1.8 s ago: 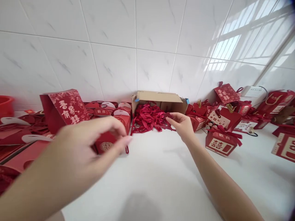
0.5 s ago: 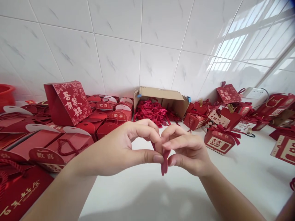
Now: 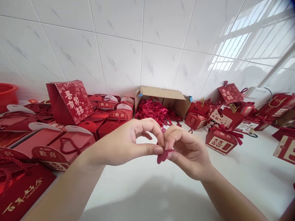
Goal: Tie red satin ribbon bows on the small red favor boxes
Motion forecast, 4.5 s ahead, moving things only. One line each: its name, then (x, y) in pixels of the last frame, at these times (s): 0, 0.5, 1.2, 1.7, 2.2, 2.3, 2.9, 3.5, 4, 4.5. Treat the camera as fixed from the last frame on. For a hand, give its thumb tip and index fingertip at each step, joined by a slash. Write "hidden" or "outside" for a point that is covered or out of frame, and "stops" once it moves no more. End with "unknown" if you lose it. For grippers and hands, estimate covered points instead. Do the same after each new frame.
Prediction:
short dark red handle strap: (164, 155) (165, 153) (167, 143) (163, 153) (165, 151) (165, 146) (180, 131) (181, 132) (174, 148) (152, 128)
red floral tapered favor box: (70, 103) (70, 103) (70, 103) (69, 103) (76, 84) (100, 88) (167, 135) (166, 133) (162, 136) (164, 142)
left hand: (166, 151)/(163, 150) (166, 145)/(164, 146) (168, 132)/(165, 135) (85, 96)/(35, 84) (85, 92)/(16, 40) (102, 96)/(73, 57) (158, 133)/(167, 129) (158, 132)/(165, 121) (168, 137)/(155, 112) (142, 133)/(137, 141)
right hand: (165, 156)/(167, 155) (166, 151)/(169, 153) (168, 139)/(170, 141) (169, 149)/(171, 150) (172, 153)/(175, 154) (173, 152)/(178, 154) (184, 132)/(187, 134) (179, 127)/(180, 125) (171, 127)/(176, 131) (175, 125)/(181, 130)

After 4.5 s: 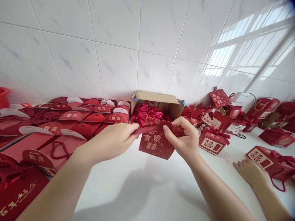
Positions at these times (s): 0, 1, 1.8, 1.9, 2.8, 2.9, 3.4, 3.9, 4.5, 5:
short dark red handle strap: (147, 129) (146, 130) (148, 151) (148, 147) (152, 151) (150, 158) (146, 157) (146, 158) (148, 152) (148, 146)
red floral tapered favor box: (157, 141) (159, 143) (168, 153) (168, 150) (173, 152) (164, 146) (169, 142) (165, 141) (161, 144) (162, 147)
left hand: (137, 134)/(132, 141) (134, 129)/(133, 131) (151, 146)/(158, 148) (150, 143)/(160, 145) (151, 147)/(165, 146) (151, 157)/(167, 152) (153, 154)/(159, 147) (154, 154)/(160, 152) (152, 154)/(160, 142) (154, 143)/(157, 132)
right hand: (167, 126)/(172, 130) (165, 132)/(170, 135) (161, 154)/(162, 161) (163, 151)/(164, 159) (165, 150)/(167, 157) (164, 153)/(166, 157) (164, 151)/(164, 142) (164, 153)/(162, 144) (163, 153)/(161, 154) (164, 145)/(162, 147)

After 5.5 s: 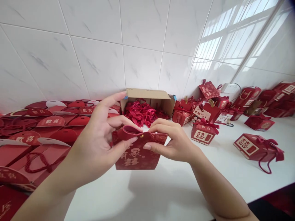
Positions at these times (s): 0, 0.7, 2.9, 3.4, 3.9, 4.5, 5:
red floral tapered favor box: (137, 150) (195, 92) (194, 99) stops
red favor box with gold emblem: outside outside outside outside (133, 179) (152, 121) (174, 122)
red favor box with gold emblem: hidden hidden hidden hidden (91, 191) (137, 122) (159, 125)
left hand: (135, 136)/(135, 108) (125, 130)/(111, 88) unknown
right hand: (144, 147)/(148, 141) (200, 99)/(207, 83) outside/(60, 166) outside/(70, 164) (138, 204)/(139, 157) (154, 128)/(157, 127) (174, 126)/(176, 125)

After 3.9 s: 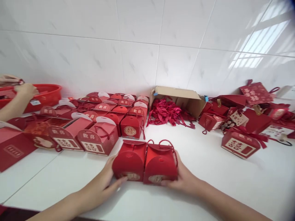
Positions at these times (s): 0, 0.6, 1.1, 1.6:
red favor box with gold emblem: (160, 163) (178, 118) (202, 123) (207, 122)
red favor box with gold emblem: (130, 161) (162, 116) (184, 123) (188, 121)
left hand: (123, 177)/(128, 155) (160, 122)/(156, 118) (178, 136)/(176, 125) (182, 136)/(176, 127)
right hand: (163, 185)/(165, 147) (178, 125)/(181, 124) (201, 127)/(203, 127) (210, 126)/(219, 125)

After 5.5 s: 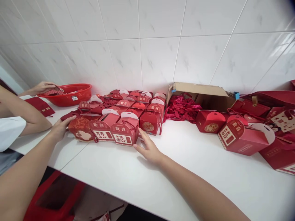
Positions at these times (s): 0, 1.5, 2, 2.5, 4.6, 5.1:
pink double-happiness favor box with cord: (125, 131) (207, 165) (224, 138) (230, 130) stops
pink double-happiness favor box: (104, 127) (176, 171) (214, 155) (227, 171) outside outside
orange-red patterned favor box: (83, 128) (140, 175) (180, 163) (179, 162) (272, 187) (273, 185)
red favor box with gold emblem: (70, 120) (123, 161) (166, 147) (182, 142) (243, 176) (242, 163)
right hand: (133, 147)/(138, 128) (226, 179)/(217, 164) (230, 146)/(240, 146) outside/(242, 173) (294, 177)/outside (273, 208)/outside

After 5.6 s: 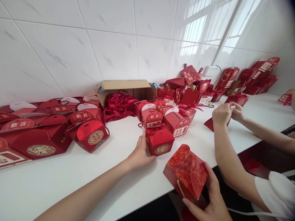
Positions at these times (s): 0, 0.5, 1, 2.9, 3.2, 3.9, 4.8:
orange-red patterned favor box: (186, 173) (173, 153) (188, 144) hidden (189, 133) (185, 132) (185, 132)
red favor box with gold emblem: (159, 139) (158, 129) stops
red favor box with gold emblem: (90, 135) (90, 135) (90, 135) (175, 148) (173, 145) stops
left hand: (155, 155)/(149, 129) (154, 153)/(147, 132) (147, 160)/(144, 140) (173, 165)/(170, 136) (174, 165)/(167, 134) (116, 141)/(114, 130) (112, 123)/(115, 123)
right hand: (188, 194)/(206, 164) (170, 168)/(190, 146) (186, 156)/(207, 138) unknown

